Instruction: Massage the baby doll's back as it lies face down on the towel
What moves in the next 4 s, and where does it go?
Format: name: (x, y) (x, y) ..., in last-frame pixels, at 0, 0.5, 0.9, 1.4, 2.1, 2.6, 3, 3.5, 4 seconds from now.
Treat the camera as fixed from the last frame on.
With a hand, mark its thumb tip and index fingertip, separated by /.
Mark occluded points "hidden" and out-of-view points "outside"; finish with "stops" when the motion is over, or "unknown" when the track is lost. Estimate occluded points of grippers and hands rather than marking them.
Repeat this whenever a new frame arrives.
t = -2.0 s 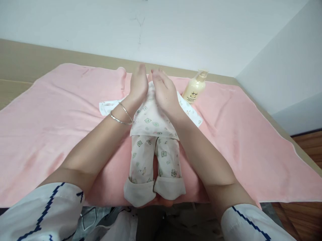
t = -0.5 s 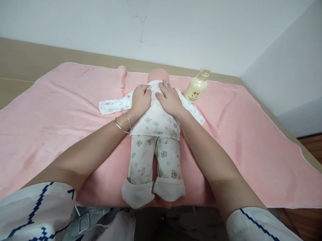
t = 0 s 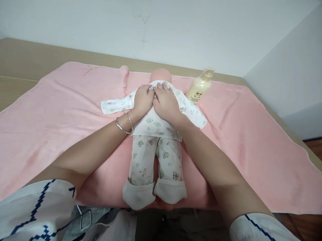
left hand: (151, 89)/(156, 91) (153, 91)/(156, 96) (155, 92)/(154, 97) (153, 90)/(155, 96) (155, 91)/(157, 93) (155, 94)/(155, 99) (154, 90)/(154, 95) (156, 92)/(158, 98) (155, 91)/(157, 91)
right hand: (155, 97)/(152, 86) (159, 92)/(165, 85) (160, 91)/(162, 87) (159, 95)/(159, 90) (161, 91)/(162, 87) (160, 91)/(162, 87) (162, 96)/(161, 101) (162, 88)/(164, 87) (164, 93)/(160, 95)

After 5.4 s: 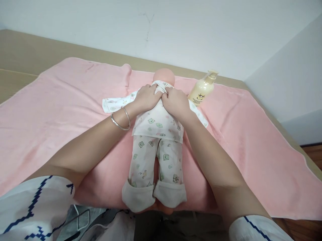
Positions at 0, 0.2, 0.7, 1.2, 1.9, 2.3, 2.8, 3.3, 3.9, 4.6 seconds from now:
left hand: (158, 91)/(159, 91) (160, 93)/(160, 94) (158, 90)/(159, 91) (159, 92)/(158, 85) (160, 90)/(159, 83) (159, 91)/(158, 85) (160, 92)/(161, 95) (160, 91)/(160, 92) (160, 90)/(160, 89) (161, 91)/(159, 86)
right hand: (165, 93)/(163, 95) (166, 91)/(166, 89) (165, 95)/(163, 97) (165, 89)/(167, 85) (165, 88)/(167, 86) (166, 93)/(164, 93) (165, 91)/(166, 92) (166, 88)/(167, 86) (165, 90)/(167, 93) (164, 88)/(169, 84)

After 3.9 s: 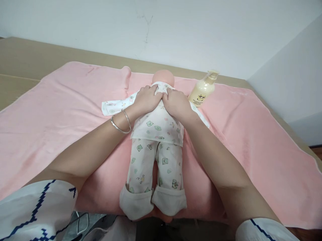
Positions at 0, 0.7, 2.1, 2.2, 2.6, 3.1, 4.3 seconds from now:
right hand: (164, 91)/(166, 94) (163, 90)/(169, 85) (165, 90)/(166, 85) (165, 88)/(169, 83) (163, 95)/(164, 97) (165, 91)/(165, 86) (164, 91)/(167, 83)

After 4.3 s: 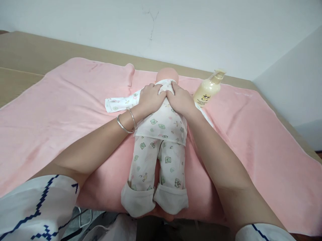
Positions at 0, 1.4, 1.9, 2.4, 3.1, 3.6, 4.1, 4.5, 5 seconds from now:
right hand: (168, 90)/(171, 82) (169, 88)/(173, 82) (168, 89)/(169, 89) (167, 94)/(169, 100) (169, 90)/(168, 88) (169, 90)/(170, 95) (166, 92)/(163, 93) (169, 89)/(165, 88) (168, 92)/(165, 92)

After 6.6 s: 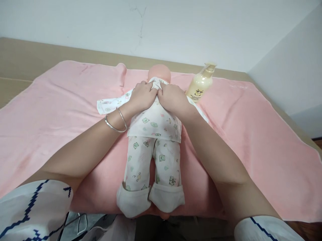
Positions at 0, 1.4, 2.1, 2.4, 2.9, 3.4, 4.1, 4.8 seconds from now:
left hand: (153, 88)/(155, 92) (154, 90)/(157, 90) (155, 90)/(156, 85) (154, 89)/(156, 87) (154, 89)/(156, 86) (154, 89)/(154, 90) (155, 90)/(157, 92) (155, 90)/(157, 92)

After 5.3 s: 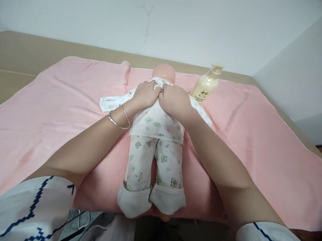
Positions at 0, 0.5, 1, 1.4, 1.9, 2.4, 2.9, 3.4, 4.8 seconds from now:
left hand: (157, 87)/(159, 92) (158, 87)/(159, 87) (156, 86)/(158, 82) (156, 86)/(158, 84) (156, 87)/(159, 85) (156, 86)/(160, 86) (155, 86)/(154, 92) (157, 87)/(148, 66) (149, 18)/(168, 36)
right hand: (163, 91)/(163, 95) (165, 86)/(167, 81) (167, 85)/(164, 79) (168, 86)/(163, 70) (163, 92)/(158, 78) (163, 91)/(158, 81) (177, 75)/(170, 57) (285, 22)/outside (210, 62)/(204, 72)

